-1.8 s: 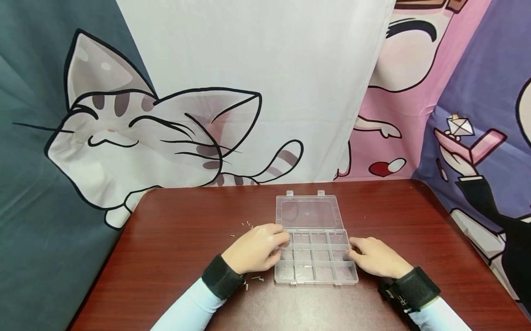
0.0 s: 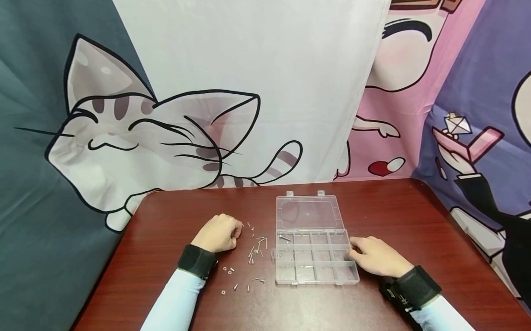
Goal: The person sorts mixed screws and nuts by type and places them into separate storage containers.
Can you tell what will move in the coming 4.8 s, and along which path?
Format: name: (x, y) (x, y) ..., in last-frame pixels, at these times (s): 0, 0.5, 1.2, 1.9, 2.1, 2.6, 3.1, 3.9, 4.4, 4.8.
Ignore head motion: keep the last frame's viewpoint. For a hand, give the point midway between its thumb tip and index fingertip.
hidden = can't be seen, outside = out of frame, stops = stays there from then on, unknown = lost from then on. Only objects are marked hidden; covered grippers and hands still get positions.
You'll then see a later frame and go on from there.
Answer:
silver screw: (236, 235) (249, 230) (279, 237) (289, 241) hidden hidden hidden hidden hidden hidden
left hand: (225, 237) (236, 230) (270, 239) (280, 247) (290, 250) (273, 234) (245, 220) (237, 226) (231, 228) (231, 223)

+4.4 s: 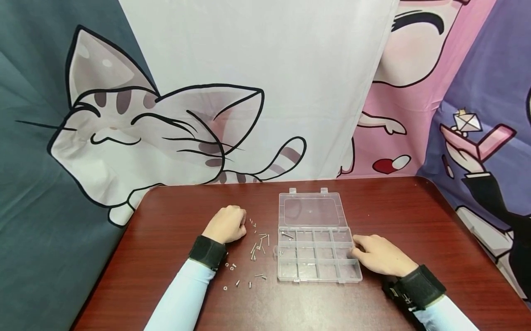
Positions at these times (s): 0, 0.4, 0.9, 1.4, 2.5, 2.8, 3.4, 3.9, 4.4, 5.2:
short silver screw: (244, 222) (245, 217) (259, 216) (281, 234) hidden hidden hidden hidden hidden hidden
short silver screw: (251, 220) (251, 220) (251, 220) (251, 220) (251, 220) (251, 220) (251, 220) (250, 222) (248, 222) (260, 226)
left hand: (233, 225) (234, 219) (250, 218) (271, 237) (298, 271) (281, 245) (247, 220) (243, 225) (239, 225) (247, 228)

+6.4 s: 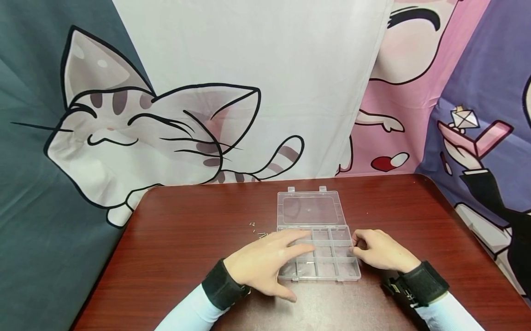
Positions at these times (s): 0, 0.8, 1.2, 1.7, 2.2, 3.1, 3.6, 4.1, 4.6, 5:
short silver screw: (251, 223) (251, 223) (251, 223) (250, 224) (248, 225) (285, 252) (293, 267) hidden hidden hidden
left hand: (297, 272) (259, 225) (246, 225) (244, 227) (238, 228) (273, 256) (280, 267) (293, 265) (262, 230) (249, 230)

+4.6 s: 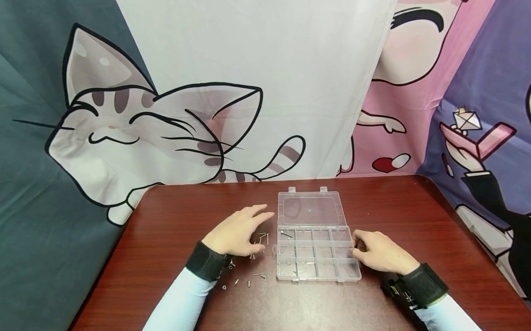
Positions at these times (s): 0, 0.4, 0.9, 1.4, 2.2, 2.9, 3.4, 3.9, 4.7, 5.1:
short silver screw: (254, 231) (254, 231) (255, 230) (254, 231) (251, 231) (271, 236) (288, 256) hidden hidden hidden
left hand: (262, 230) (250, 230) (248, 233) (244, 234) (240, 235) (258, 240) (273, 259) (295, 269) (266, 227) (252, 225)

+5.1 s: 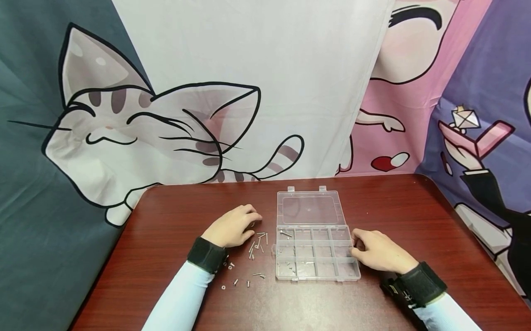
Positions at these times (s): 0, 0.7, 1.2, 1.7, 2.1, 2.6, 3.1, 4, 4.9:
short silver screw: (253, 224) (252, 225) (250, 226) (265, 228) (283, 242) (291, 262) hidden hidden hidden
left hand: (251, 225) (245, 227) (241, 229) (252, 232) (267, 246) (276, 261) (290, 260) (248, 227) (241, 228)

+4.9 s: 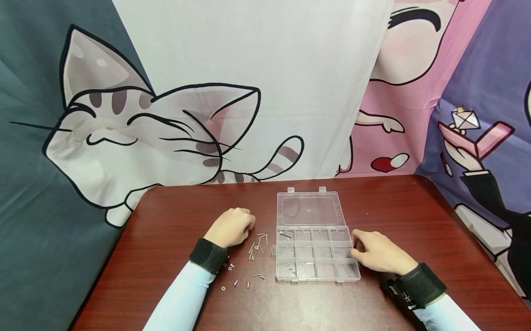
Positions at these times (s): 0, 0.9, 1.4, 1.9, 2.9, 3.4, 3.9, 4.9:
short silver screw: (250, 227) (283, 251) (290, 263) hidden hidden hidden hidden hidden
short silver screw: (232, 266) (232, 266) (232, 266) (232, 266) (232, 266) (233, 266) (240, 261) (305, 262)
left hand: (241, 229) (266, 252) (284, 265) (290, 264) (229, 270) (228, 269) (230, 263) (292, 261)

